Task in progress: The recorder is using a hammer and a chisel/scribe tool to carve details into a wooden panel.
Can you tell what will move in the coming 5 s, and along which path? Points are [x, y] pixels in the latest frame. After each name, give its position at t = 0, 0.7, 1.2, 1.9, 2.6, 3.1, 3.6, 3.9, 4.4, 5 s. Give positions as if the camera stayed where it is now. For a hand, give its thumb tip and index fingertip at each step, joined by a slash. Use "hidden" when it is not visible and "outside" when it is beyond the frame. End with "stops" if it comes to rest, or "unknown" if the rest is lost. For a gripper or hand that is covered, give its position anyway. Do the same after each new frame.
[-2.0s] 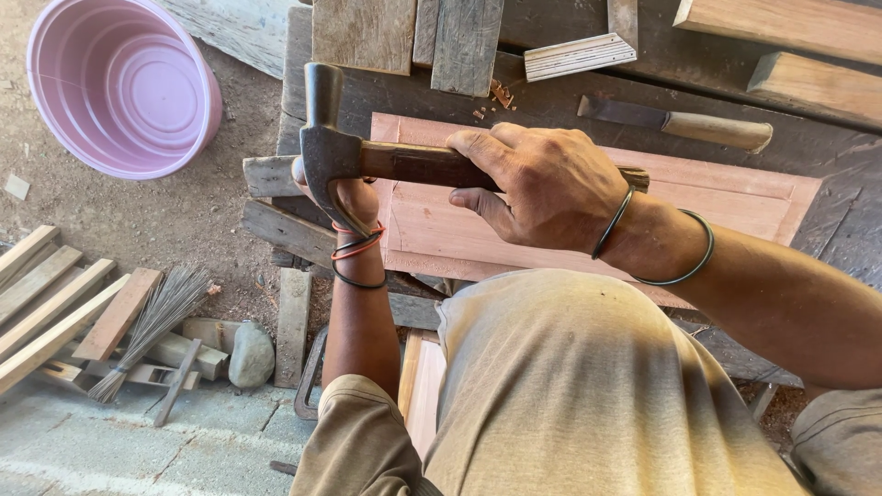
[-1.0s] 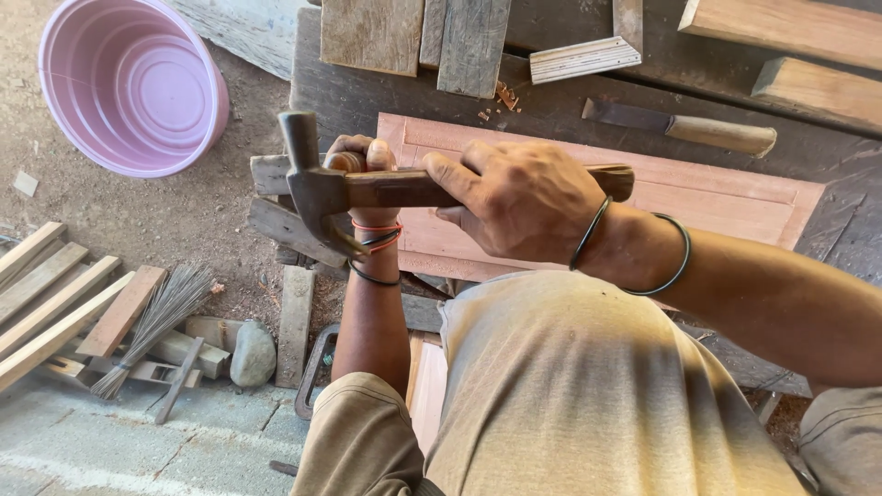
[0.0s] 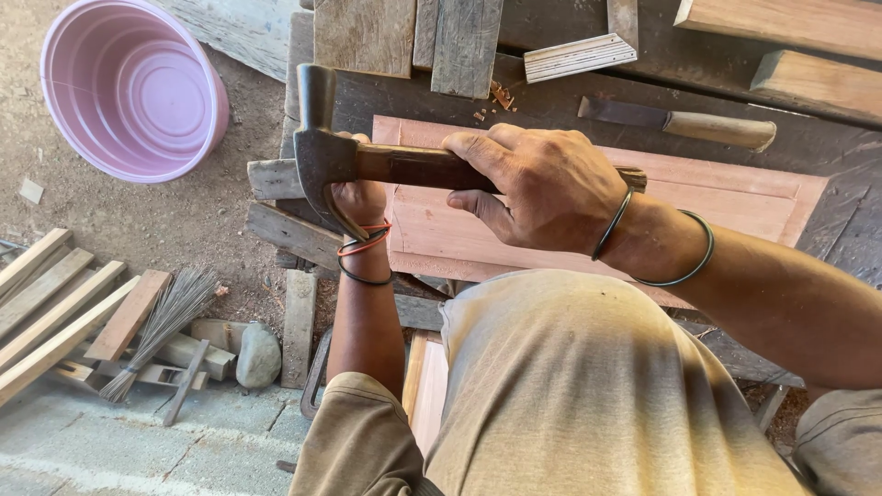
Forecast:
claw hammer with wooden handle: [411, 165] [399, 174] [376, 192] [412, 165] [410, 168] [402, 172] [392, 182] [414, 158] [419, 157] [382, 172]
chisel with dark red wooden handle: hidden hidden [340, 163] hidden hidden hidden [336, 161] [336, 158] [336, 152] [335, 146]
left hand: [351, 148]/[367, 145] [343, 151]/[353, 151] [377, 136]/[373, 151] [342, 145]/[341, 143] [345, 135]/[339, 145] [355, 141]/[353, 144] [372, 141]/[365, 151] [339, 143]/[336, 137] [358, 134]/[357, 130] [366, 130]/[362, 142]
right hand: [452, 205]/[455, 138] [443, 213]/[442, 146] [433, 232]/[419, 160] [456, 206]/[455, 140] [452, 209]/[453, 141] [447, 213]/[445, 144] [435, 217]/[429, 153] [456, 198]/[458, 131] [459, 198]/[461, 129] [435, 215]/[426, 137]

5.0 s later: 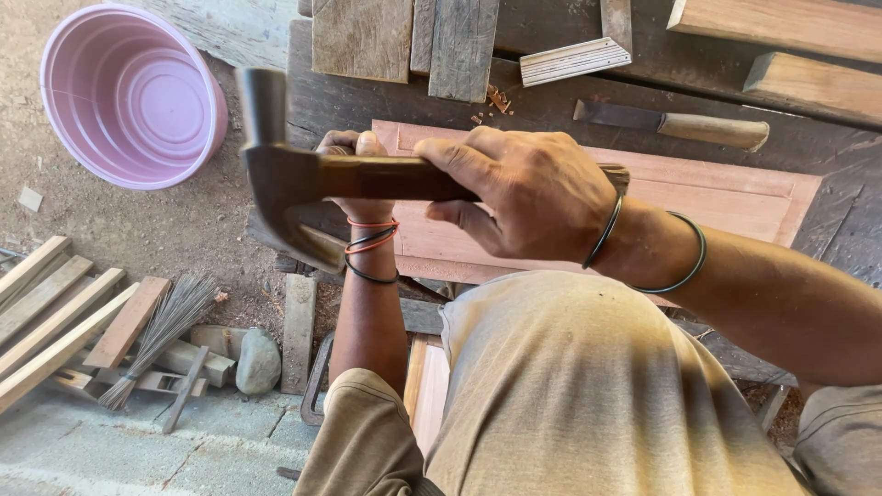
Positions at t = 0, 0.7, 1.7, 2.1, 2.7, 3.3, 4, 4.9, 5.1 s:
claw hammer with wooden handle: [382, 178] [409, 158] [385, 182] [403, 167] [378, 175] [408, 163] [383, 183] [399, 166] [398, 169]
left hand: [365, 136]/[361, 148] [340, 145]/[343, 156] [359, 146]/[359, 151] [368, 121]/[365, 135] [367, 129]/[364, 148] [359, 152]/[366, 149] [364, 147]/[356, 156] [350, 160]/[363, 177] [347, 158]/[360, 164]
right hand: [435, 219]/[425, 143] [448, 200]/[453, 134] [429, 216]/[422, 152] [444, 205]/[444, 143] [432, 221]/[422, 142] [448, 204]/[451, 137] [432, 222]/[427, 157] [444, 210]/[444, 139] [442, 213]/[444, 140]

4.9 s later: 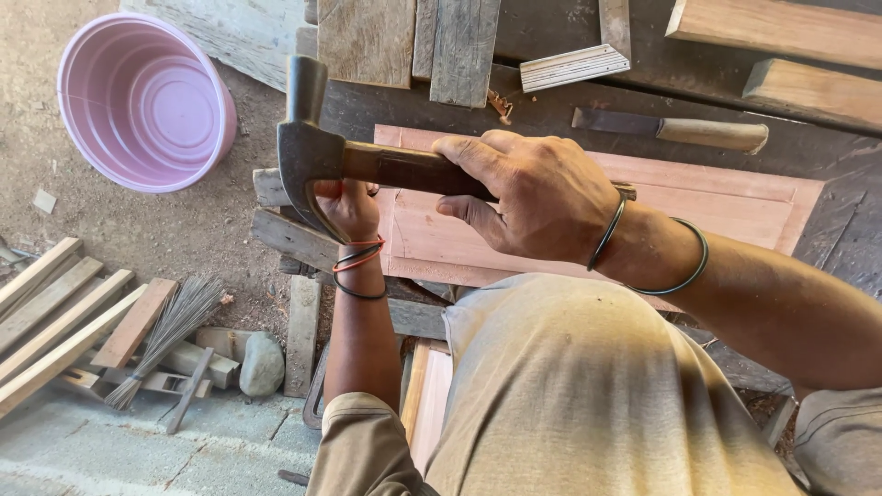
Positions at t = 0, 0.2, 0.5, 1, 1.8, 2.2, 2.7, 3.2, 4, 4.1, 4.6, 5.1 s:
claw hammer with wooden handle: [400, 168] [398, 172] [390, 174] [392, 182] [391, 177] [387, 176] [370, 182] [389, 183] [355, 200] [355, 206] [389, 186] [370, 197]
left hand: [352, 162]/[364, 178] [349, 160]/[362, 166] [355, 158]/[356, 157] [350, 159]/[357, 160] [347, 164]/[353, 155] [351, 164]/[361, 161] [364, 158]/[357, 161] [360, 160]/[362, 161] [372, 163]/[366, 174] [375, 164]/[369, 176] [352, 171]/[357, 169] [369, 161]/[362, 171]
right hand: [444, 212]/[444, 142] [442, 215]/[444, 143] [437, 217]/[433, 146] [433, 220]/[434, 159] [435, 221]/[436, 152] [433, 217]/[433, 150] [422, 225]/[413, 152] [430, 220]/[432, 157] [415, 241]/[399, 165] [416, 243]/[400, 173] [432, 224]/[432, 159] [424, 237]/[413, 169]

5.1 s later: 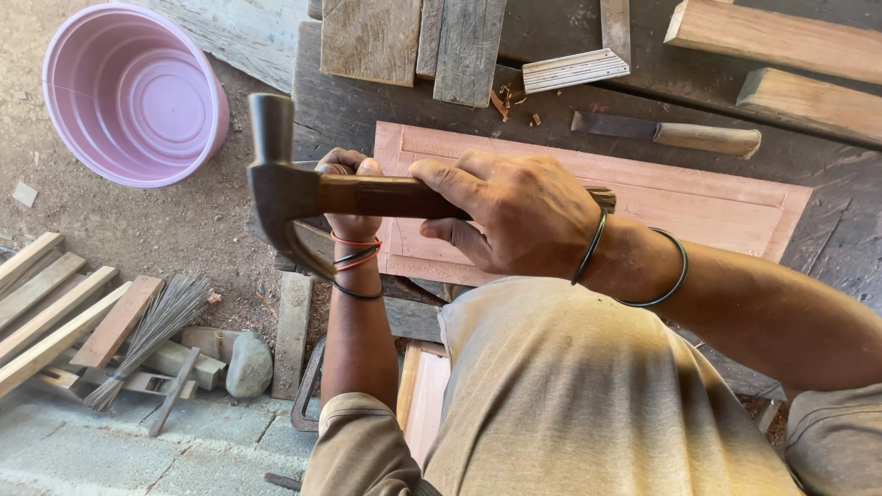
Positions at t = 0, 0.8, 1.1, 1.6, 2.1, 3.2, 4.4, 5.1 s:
claw hammer with wooden handle: [376, 196] [395, 183] [371, 194] [383, 189] [387, 187] [384, 187] [358, 206] [373, 193]
left hand: [370, 160]/[363, 170] [362, 166]/[362, 165] [367, 162]/[360, 171] [371, 151]/[367, 163] [361, 164]/[361, 163] [357, 164]/[353, 158] [349, 166]/[347, 173] [350, 169]/[350, 170]
right hand: [429, 236]/[420, 168] [437, 223]/[439, 158] [421, 237]/[410, 165] [423, 228]/[423, 163] [429, 226]/[427, 162] [426, 224]/[423, 162] [408, 242]/[397, 176] [414, 230]/[413, 167]

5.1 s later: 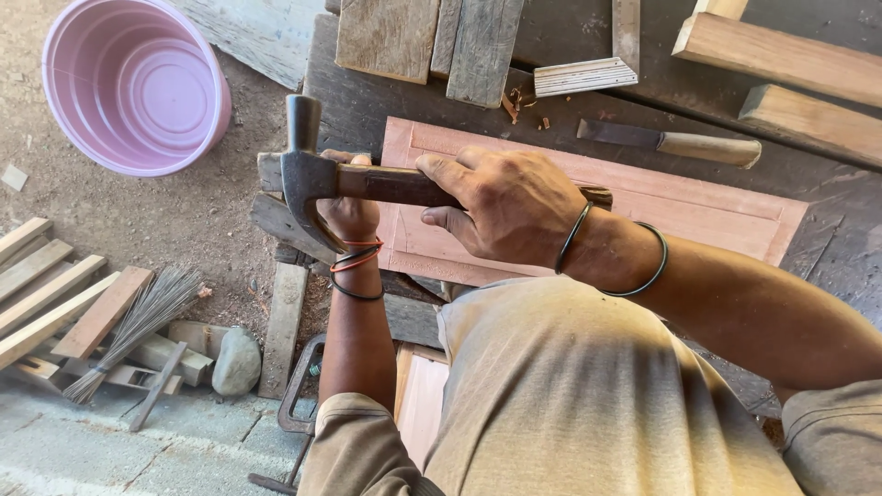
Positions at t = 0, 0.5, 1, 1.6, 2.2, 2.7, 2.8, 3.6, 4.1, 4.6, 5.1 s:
left hand: [360, 161]/[360, 162] [351, 156]/[355, 158] [351, 155]/[352, 160] [351, 156]/[352, 162] [365, 146]/[360, 161] [348, 151]/[350, 162] [348, 150]/[349, 160] [346, 150]/[346, 157] [346, 150]/[347, 159] [354, 157]/[349, 167] [335, 174]/[343, 168]

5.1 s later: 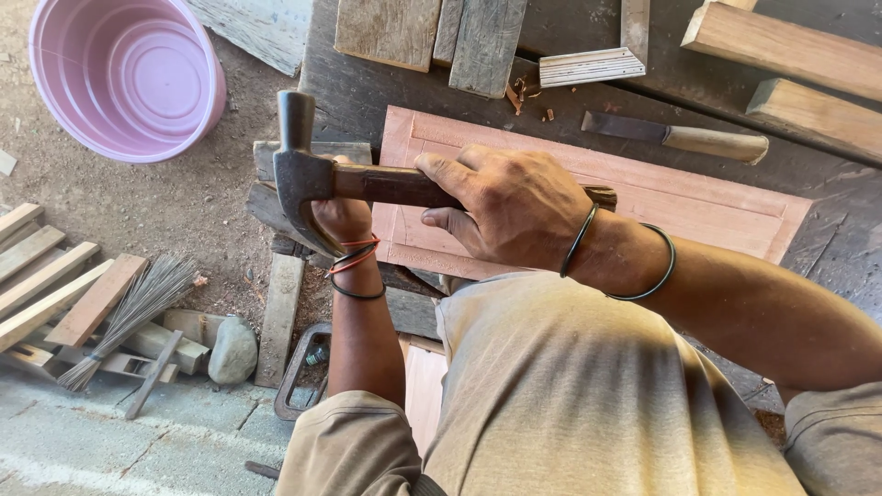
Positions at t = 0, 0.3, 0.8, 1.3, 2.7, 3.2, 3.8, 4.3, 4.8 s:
claw hammer with wooden handle: [384, 185] [384, 188] [382, 183] [379, 183] [579, 206] [580, 207] [574, 197] [561, 190] [567, 193]
chisel with dark red wooden handle: hidden hidden hidden hidden [400, 271] [403, 284] [404, 263] [305, 243] [346, 195]
left hand: [334, 166]/[342, 160] [347, 147]/[353, 157] [356, 148]/[352, 153] [363, 147]/[355, 154] [424, 266]/[403, 230] [443, 253]/[412, 206] [432, 249]/[409, 192] [346, 226]/[330, 235] [388, 184]/[364, 177]
right hand: [427, 227]/[427, 160] [427, 227]/[427, 160] [420, 223]/[422, 155] [419, 224]/[422, 155] [592, 232]/[612, 209] [585, 231]/[607, 211] [578, 220]/[600, 203] [565, 213]/[589, 199] [573, 215]/[597, 200]

